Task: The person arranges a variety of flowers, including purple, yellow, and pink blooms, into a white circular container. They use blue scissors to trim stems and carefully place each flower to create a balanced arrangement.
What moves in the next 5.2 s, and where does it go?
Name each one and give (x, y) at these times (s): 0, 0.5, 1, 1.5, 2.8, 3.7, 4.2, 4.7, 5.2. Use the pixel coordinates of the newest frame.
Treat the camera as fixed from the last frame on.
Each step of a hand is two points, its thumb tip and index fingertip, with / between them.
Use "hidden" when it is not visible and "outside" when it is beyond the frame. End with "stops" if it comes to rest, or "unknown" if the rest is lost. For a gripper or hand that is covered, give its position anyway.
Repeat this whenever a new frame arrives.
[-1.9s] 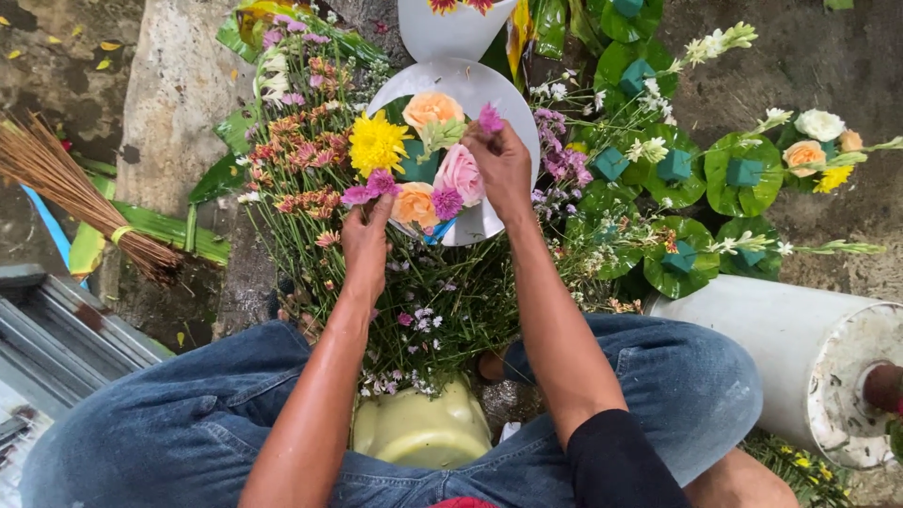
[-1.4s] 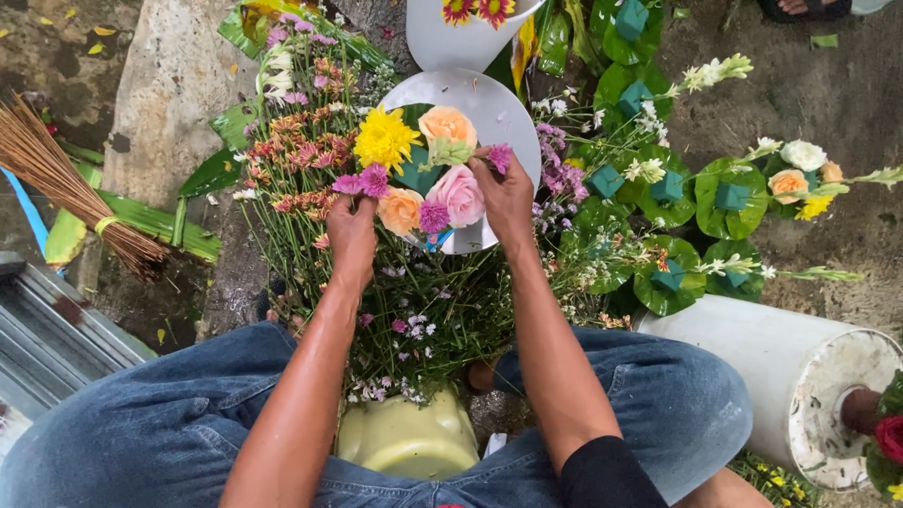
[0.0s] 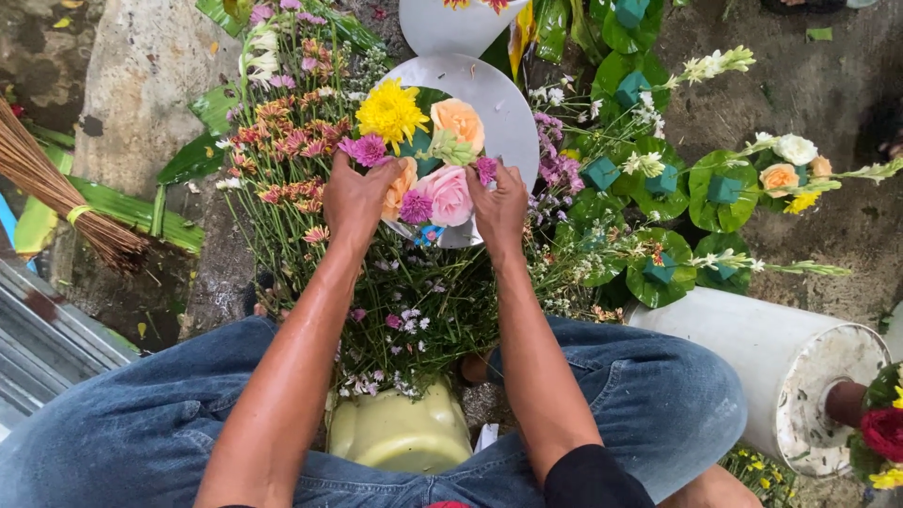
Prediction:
round flower arrangement with roses and a yellow bloom: (420, 151) (421, 151) (419, 153) (424, 160) (413, 217) (415, 221) stops
small purple flower: (485, 169) (478, 170) (473, 172) (475, 175) hidden (417, 332) stops
small purple flower: (370, 150) (369, 149) (367, 150) (389, 196) stops
small purple flower: (348, 147) (349, 145) (350, 145) (344, 191) (417, 272) (487, 180) (503, 196) (497, 211) (486, 204)
left hand: (411, 168)/(366, 156) (416, 170)/(368, 152) (414, 172)/(365, 155) (378, 195)/(366, 199) (410, 297)/(435, 288) (407, 222)/(404, 218) (406, 233)/(394, 222) (374, 224)/(410, 219) (387, 221)/(406, 218)
right hand: (466, 173)/(468, 175) (464, 168)/(464, 170) (461, 169)/(462, 171) (485, 193)/(488, 180) (412, 305)/(408, 292) (450, 206)/(454, 198) (460, 209)/(464, 206) (456, 217)/(457, 215) (452, 214)/(451, 211)

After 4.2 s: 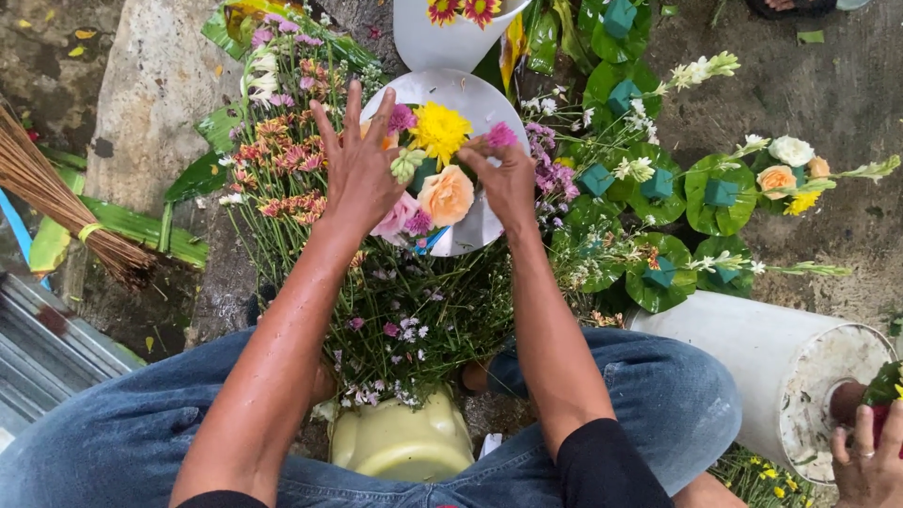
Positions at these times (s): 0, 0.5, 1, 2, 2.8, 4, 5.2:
small purple flower: (501, 137) (496, 155) (486, 151) (492, 152) (476, 153) stops
left hand: (413, 178)/(401, 169) (382, 168)/(416, 163) (395, 166)/(412, 162) (390, 167)/(417, 165) (410, 171)/(417, 164) (399, 166)/(408, 137) (409, 380)/(416, 359)
right hand: (461, 152)/(465, 150) (458, 164)/(459, 162) (455, 163)/(453, 161) (458, 161)/(463, 184) (457, 163)/(457, 157) (500, 162)/(519, 128) (477, 289)/(477, 278)

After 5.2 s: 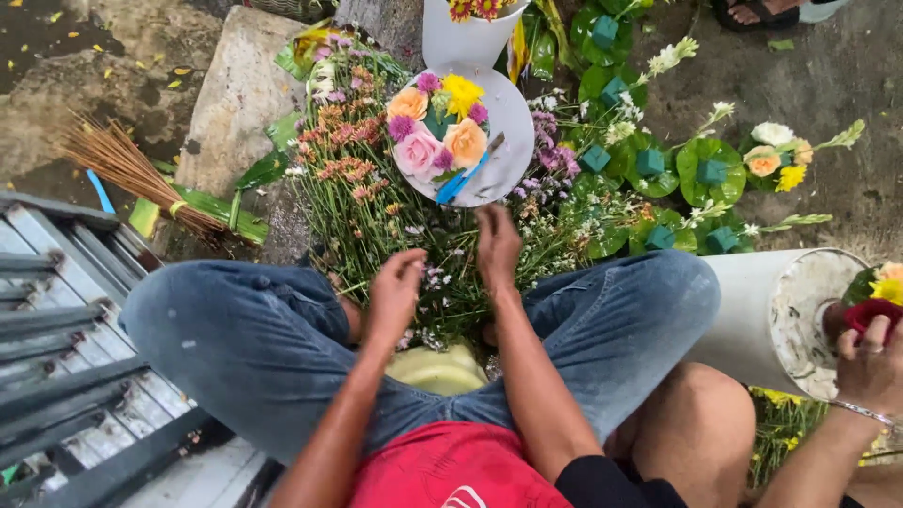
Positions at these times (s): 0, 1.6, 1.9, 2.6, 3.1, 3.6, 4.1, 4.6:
bunch of red and yellow chrysanthemums: (348, 172) (348, 172) (348, 172) (348, 172) (348, 172) (352, 183) (400, 248) (382, 199)
right hand: (478, 216)/(478, 208) (521, 235)/(523, 209) (518, 233)/(521, 208) (486, 239)/(490, 219) (365, 260)/(387, 237) (387, 260)/(388, 252) (411, 255)/(415, 234) (423, 244)/(418, 236)

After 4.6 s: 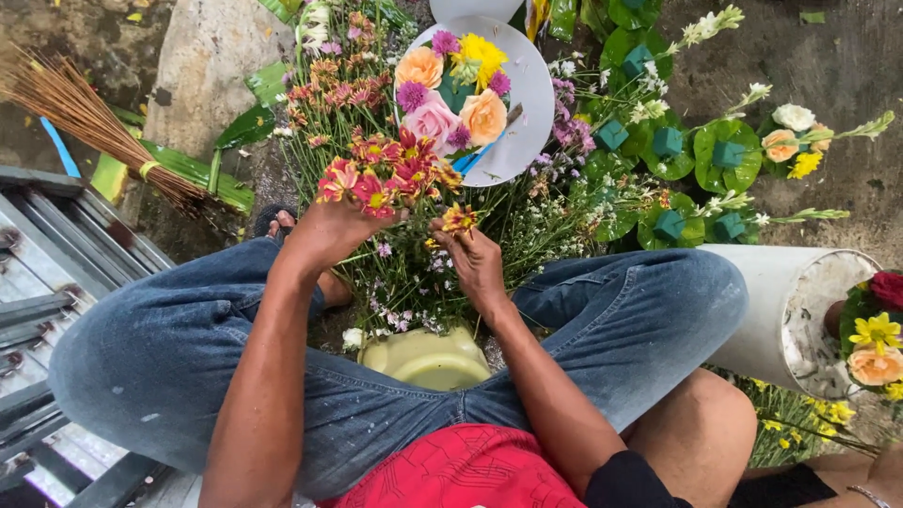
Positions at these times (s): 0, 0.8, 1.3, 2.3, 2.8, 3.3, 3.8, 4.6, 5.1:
bunch of red and yellow chrysanthemums: (387, 175) (431, 230) (434, 219) (438, 201) (444, 222) (422, 175) (368, 114) (350, 102) (305, 89)
left hand: (373, 247)/(381, 232) (428, 238)/(422, 238) (406, 269)/(382, 285) (351, 201)/(358, 167) (366, 205)/(373, 175) (367, 225)/(361, 228) (405, 159)/(386, 151) (416, 172)/(390, 132) (372, 137)/(372, 128)
right hand: (439, 236)/(434, 226) (461, 241)/(452, 232) (421, 236)/(419, 212) (417, 233)/(415, 215) (428, 233)/(430, 215) (416, 215)/(419, 198) (407, 210)/(415, 191) (410, 207)/(426, 184) (473, 205)/(473, 193)

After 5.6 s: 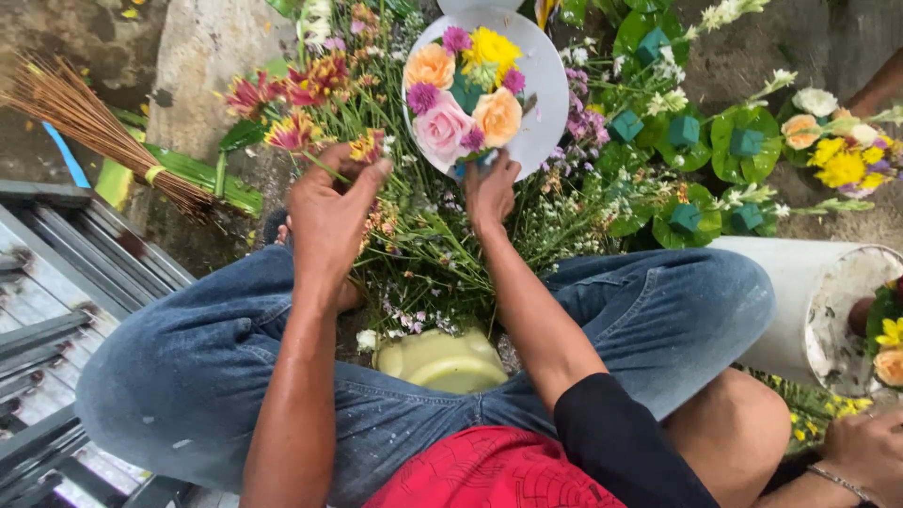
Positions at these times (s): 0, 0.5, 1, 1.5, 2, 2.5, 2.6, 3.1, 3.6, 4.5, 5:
blue utility knife: (483, 159) (519, 197) (464, 263) (443, 254) (455, 263) (484, 287) (495, 287) (528, 295) (486, 279) (477, 249) (496, 246)
bunch of red and yellow chrysanthemums: (296, 102) (298, 98) (314, 108) (333, 119) (359, 131) (328, 137) (323, 128) (298, 127) (289, 138) (305, 125) (384, 123)
left hand: (378, 171)/(375, 163) (385, 165)/(376, 165) (384, 157)/(388, 156) (394, 172)/(398, 170) (403, 189)/(403, 186) (399, 173)/(401, 187) (392, 175)/(397, 175) (365, 152)/(372, 146) (356, 149)/(365, 157) (357, 157)/(370, 165) (447, 214)/(448, 207)
right hand: (464, 155)/(494, 146) (499, 205)/(497, 213) (466, 278)/(470, 249) (452, 273)/(455, 235) (462, 286)/(464, 249) (495, 308)/(497, 276) (497, 301)/(501, 269) (511, 315)/(528, 291) (483, 295)/(494, 275) (454, 256)/(459, 250) (465, 248)/(473, 240)

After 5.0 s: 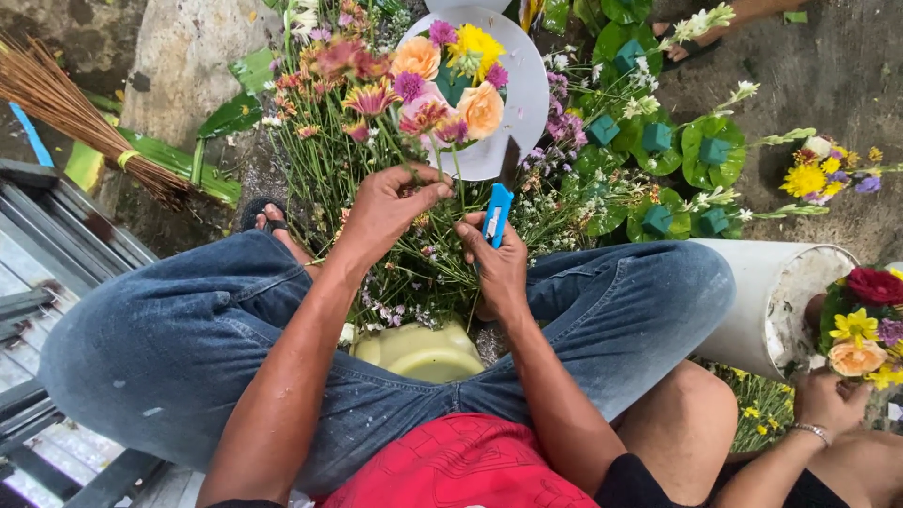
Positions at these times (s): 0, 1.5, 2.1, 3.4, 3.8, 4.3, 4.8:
blue utility knife: (497, 213) (444, 262) (447, 271) (442, 216) (440, 233) (437, 235) (440, 225)
bunch of red and yellow chrysanthemums: (388, 96) (370, 163) (354, 154) (387, 168) (385, 172) (389, 172) (390, 160)
left hand: (446, 189)/(447, 183) (410, 206)/(415, 208) (399, 199)/(399, 207) (427, 205)/(419, 213) (415, 208)/(417, 209) (432, 202)/(428, 198) (425, 194)/(418, 189)
right hand: (461, 228)/(468, 221) (440, 275)/(442, 270) (449, 281)/(451, 284) (437, 228)/(448, 204) (433, 216)/(434, 201) (430, 213)/(434, 202) (443, 199)/(443, 185)

